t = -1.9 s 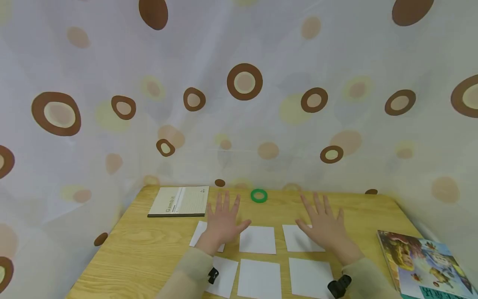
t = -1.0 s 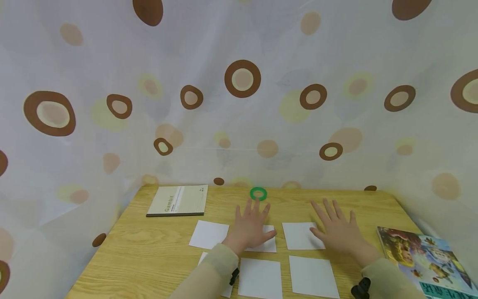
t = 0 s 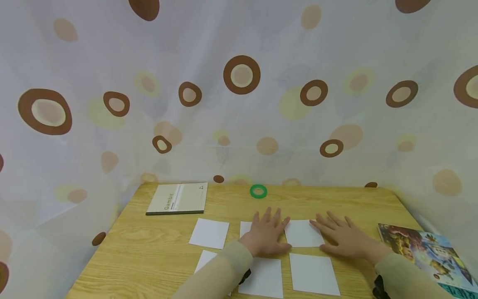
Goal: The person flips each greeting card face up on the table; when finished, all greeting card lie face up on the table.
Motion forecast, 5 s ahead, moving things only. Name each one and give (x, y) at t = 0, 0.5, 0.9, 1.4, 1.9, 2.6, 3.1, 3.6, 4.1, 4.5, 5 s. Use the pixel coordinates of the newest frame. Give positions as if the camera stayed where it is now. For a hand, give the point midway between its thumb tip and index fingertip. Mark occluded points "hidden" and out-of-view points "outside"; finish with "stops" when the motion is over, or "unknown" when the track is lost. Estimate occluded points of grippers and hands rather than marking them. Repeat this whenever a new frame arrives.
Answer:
white greeting card with blossom print: (303, 233) (303, 233) (303, 234) (303, 233) (304, 231) (305, 225) (305, 217) (305, 211) stops
right hand: (316, 230) (315, 234) (315, 233) (314, 231) (316, 231) (318, 223) (320, 213) (324, 205) stops

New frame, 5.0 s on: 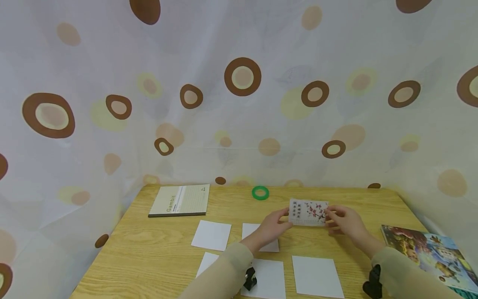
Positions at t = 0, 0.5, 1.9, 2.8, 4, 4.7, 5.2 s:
left hand: (295, 212) (293, 210) (294, 211) (295, 213) (294, 224) (300, 243) (309, 267)
right hand: (327, 208) (325, 207) (321, 210) (320, 210) (326, 211) (331, 244) (334, 269)

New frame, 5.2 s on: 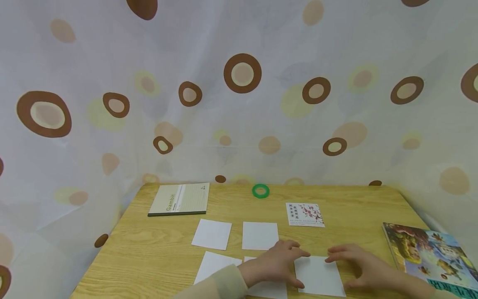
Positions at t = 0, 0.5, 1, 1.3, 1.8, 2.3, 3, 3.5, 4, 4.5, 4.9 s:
white greeting card with blossom print: (319, 276) (319, 276) (319, 276) (320, 276) (319, 276) (320, 274) (319, 269) (319, 263) (320, 259) stops
left hand: (310, 266) (313, 275) (316, 276) (315, 277) (314, 276) (314, 277) (315, 272) (312, 267) (312, 255) (306, 251) (304, 246)
right hand: (335, 267) (334, 278) (335, 280) (334, 279) (335, 280) (335, 280) (337, 274) (338, 265) (338, 254) (338, 246) (338, 239)

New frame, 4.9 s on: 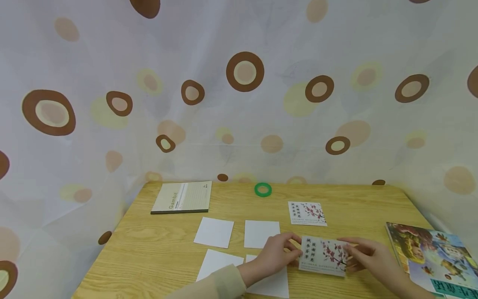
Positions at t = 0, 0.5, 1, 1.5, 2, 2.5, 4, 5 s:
white greeting card with blossom print: (323, 256) (322, 252) (320, 246) (318, 244) stops
left hand: (306, 245) (304, 241) (302, 237) (300, 235) (298, 238) (298, 239) (292, 232) (254, 216)
right hand: (340, 239) (341, 235) (337, 233) (337, 229) (334, 230) (333, 232) (333, 228) (314, 220)

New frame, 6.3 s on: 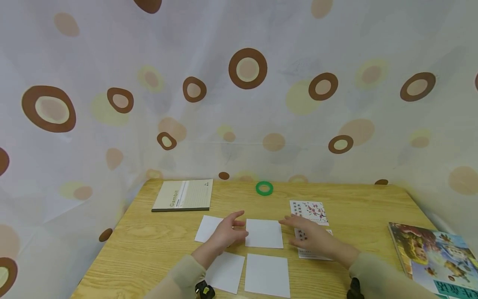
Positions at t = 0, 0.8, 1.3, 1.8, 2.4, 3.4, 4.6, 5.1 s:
white greeting card with blossom print: (264, 233) (264, 233) (264, 233) (264, 233) (264, 230) (264, 225) (264, 215) (266, 214)
left hand: (252, 219) (256, 226) (255, 225) (254, 224) (254, 223) (253, 221) (250, 210) (252, 208)
right hand: (288, 228) (279, 236) (278, 237) (279, 236) (280, 229) (281, 221) (285, 213) (287, 211)

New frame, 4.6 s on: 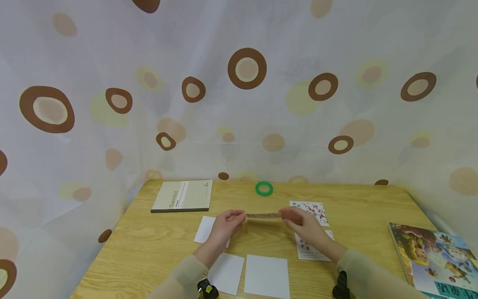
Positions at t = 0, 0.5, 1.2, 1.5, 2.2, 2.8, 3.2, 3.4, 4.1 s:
white greeting card with blossom print: (264, 216) (265, 214) (268, 210) (269, 209) stops
left hand: (250, 211) (251, 209) (254, 207) (254, 207) (258, 209) stops
right hand: (285, 214) (286, 211) (290, 206) stops

